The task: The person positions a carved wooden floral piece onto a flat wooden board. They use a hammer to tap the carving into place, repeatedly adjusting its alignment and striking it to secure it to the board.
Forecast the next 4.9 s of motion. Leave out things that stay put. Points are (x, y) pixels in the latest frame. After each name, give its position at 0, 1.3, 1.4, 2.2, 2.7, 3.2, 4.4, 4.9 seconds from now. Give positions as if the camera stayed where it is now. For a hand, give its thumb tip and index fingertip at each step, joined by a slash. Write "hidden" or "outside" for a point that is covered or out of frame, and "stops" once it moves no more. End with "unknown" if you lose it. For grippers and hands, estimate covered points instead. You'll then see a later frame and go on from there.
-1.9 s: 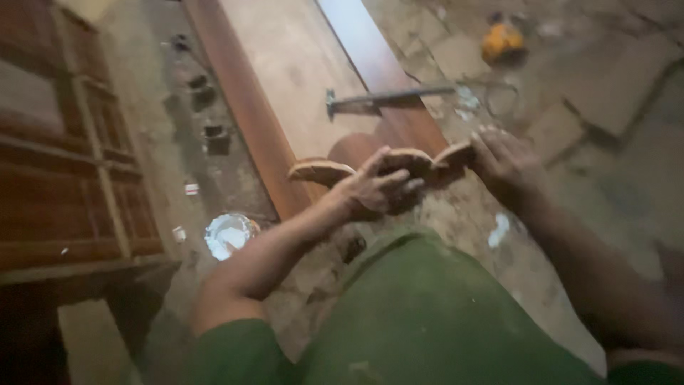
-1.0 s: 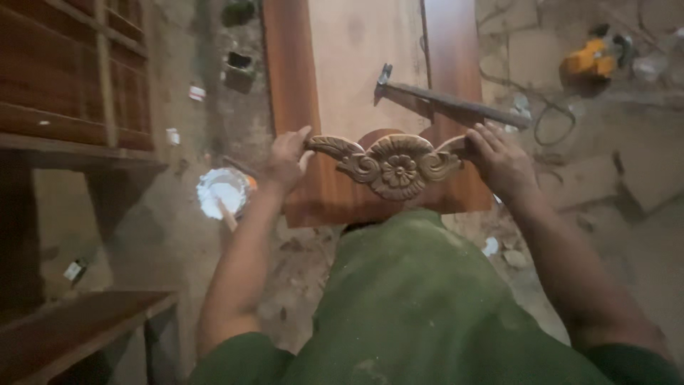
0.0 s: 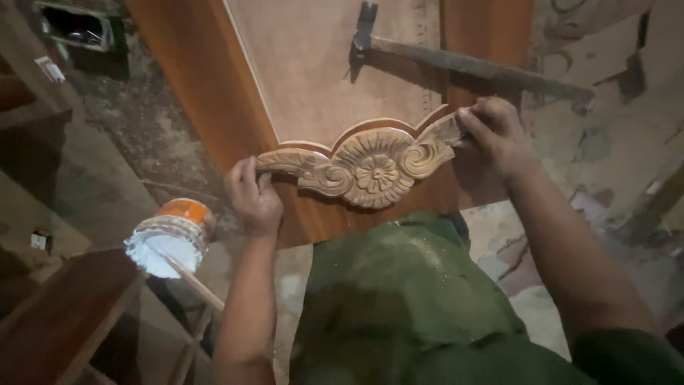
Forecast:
carved wooden floral piece: (375, 168) (377, 164) (382, 164) (377, 163) (377, 163) (377, 163) (381, 155) (374, 165)
left hand: (267, 170)/(254, 156) (272, 171)/(259, 153) (272, 170)/(259, 153) (272, 172)/(255, 154) (272, 173)/(255, 154) (273, 173)/(256, 155) (274, 175)/(249, 157) (254, 187)/(231, 180)
right hand: (462, 141)/(460, 117) (458, 142)/(470, 116) (456, 142)/(471, 113) (450, 141)/(472, 111) (456, 141)/(473, 112) (455, 138)/(473, 110) (466, 147)/(493, 104) (473, 143)/(505, 93)

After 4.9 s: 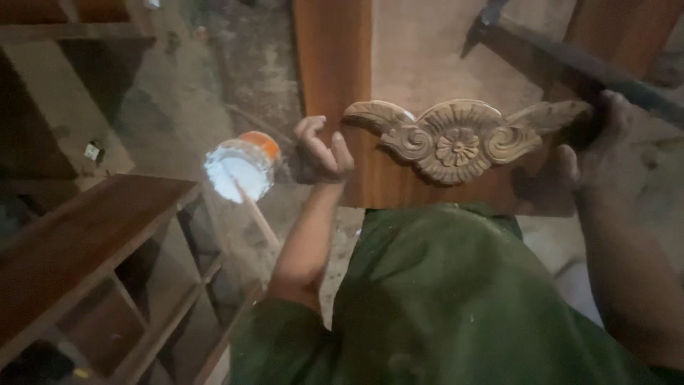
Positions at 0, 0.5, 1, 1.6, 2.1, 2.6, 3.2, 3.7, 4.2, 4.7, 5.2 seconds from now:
left hand: (336, 135)/(320, 121) (354, 169)/(349, 168) (357, 169)/(344, 159) (347, 137)/(326, 121) (351, 124)/(334, 112) (347, 124)/(333, 114) (346, 124)/(333, 114) (346, 132)/(334, 118) stops
right hand: (560, 147)/(613, 102) (571, 182)/(596, 166) (576, 198)/(592, 188) (595, 138)/(615, 125) (586, 129)/(608, 110) (586, 129)/(603, 112) (581, 128)/(588, 117) (588, 130)/(601, 116) stops

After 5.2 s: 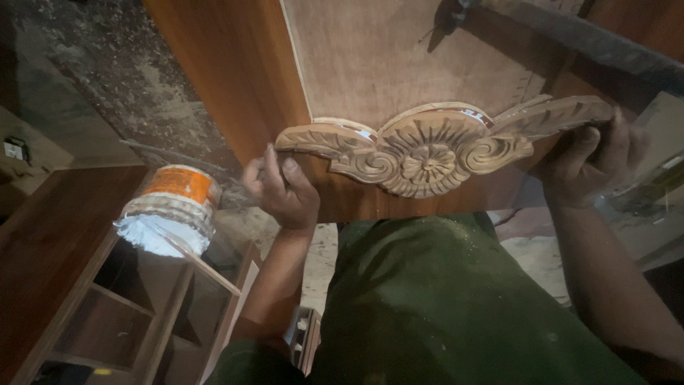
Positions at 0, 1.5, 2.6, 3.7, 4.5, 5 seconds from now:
left hand: (287, 164)/(267, 147) (290, 162)/(270, 147) (286, 163)/(264, 147) (287, 174)/(263, 156) (353, 243)/(342, 229) (324, 262)/(321, 252)
right hand: (588, 131)/(607, 106) (590, 129)/(611, 107) (587, 129)/(611, 110) (606, 161)/(673, 134) (531, 198)/(539, 181) (479, 204)/(491, 187)

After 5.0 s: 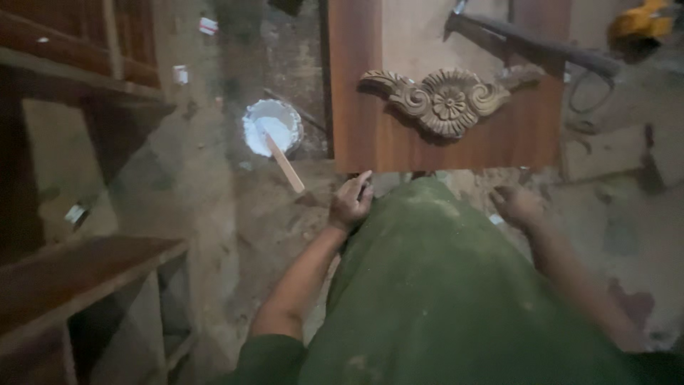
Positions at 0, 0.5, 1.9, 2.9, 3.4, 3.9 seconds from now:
left hand: (369, 188)/(368, 173) (379, 180)/(383, 168) (363, 88)/(344, 80) (365, 87)/(351, 83) (365, 86)/(352, 82) (363, 92)/(348, 90)
right hand: (492, 196)/(499, 190) (484, 218)/(491, 214) (543, 84)/(552, 69) (543, 91)/(547, 88) (543, 94)/(547, 90) (542, 89)/(542, 85)

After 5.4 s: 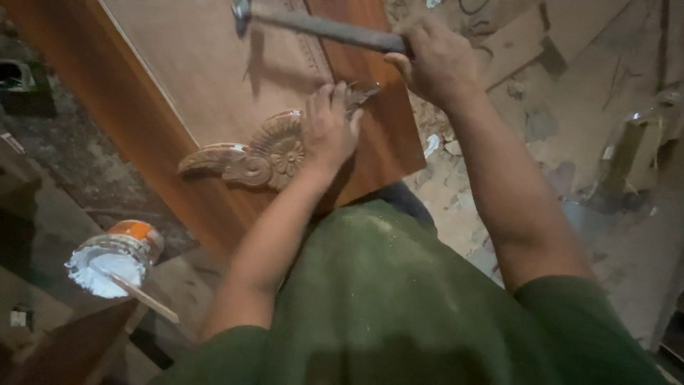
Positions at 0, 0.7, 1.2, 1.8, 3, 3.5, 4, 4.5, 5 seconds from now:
hammer: (337, 31) (463, 149) (417, 128) (429, 144) (412, 128) (421, 121) (438, 123) (433, 130) (532, 199)
left hand: (359, 113)/(343, 81) (360, 116)/(346, 91) (357, 111)/(346, 90) (357, 111)/(345, 89) (357, 112)/(345, 90) (359, 113)/(347, 90) (357, 114)/(344, 96) (359, 111)/(345, 89) (358, 110)/(344, 88)
right hand: (391, 59)/(407, 40) (458, 206)/(470, 193) (432, 191)/(439, 169) (431, 192)/(442, 157) (429, 192)/(435, 171) (439, 193)/(447, 173) (448, 195)/(462, 180) (438, 199)/(455, 185) (448, 200)/(465, 187)

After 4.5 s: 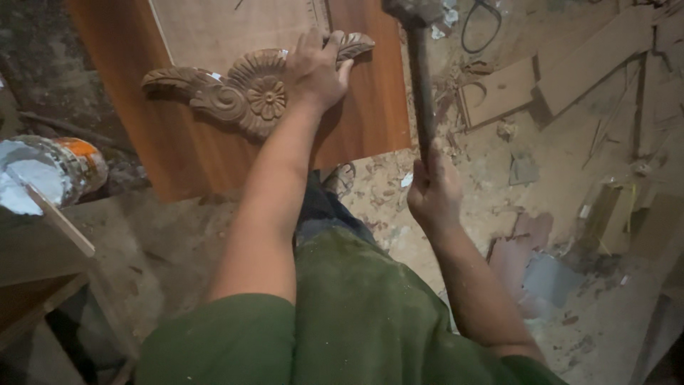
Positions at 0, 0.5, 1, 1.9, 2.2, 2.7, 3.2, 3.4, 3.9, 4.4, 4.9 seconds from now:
hammer: (422, 91) (515, 185) (446, 142) (428, 111) (427, 97) (476, 214) (602, 182) (496, 185) (384, 156) (385, 133) (385, 134)
left hand: (350, 64)/(339, 34) (349, 63)/(338, 33) (349, 70)/(341, 41) (346, 65)/(335, 36) (348, 59)/(334, 26) (199, 19)/(184, 12) (215, 1)/outside (223, 13)/(212, 4) (172, 113)/(177, 100) (182, 71)/(186, 60) (171, 92)/(180, 79)
right hand: (418, 165)/(437, 140) (428, 175)/(448, 156) (413, 174)/(423, 148) (412, 160)/(423, 135) (419, 161)/(442, 141) (453, 208)/(452, 196) (532, 209)/(578, 205) (442, 250)/(471, 229) (391, 159)/(383, 171) (391, 143)/(384, 160) (390, 147)/(382, 155)

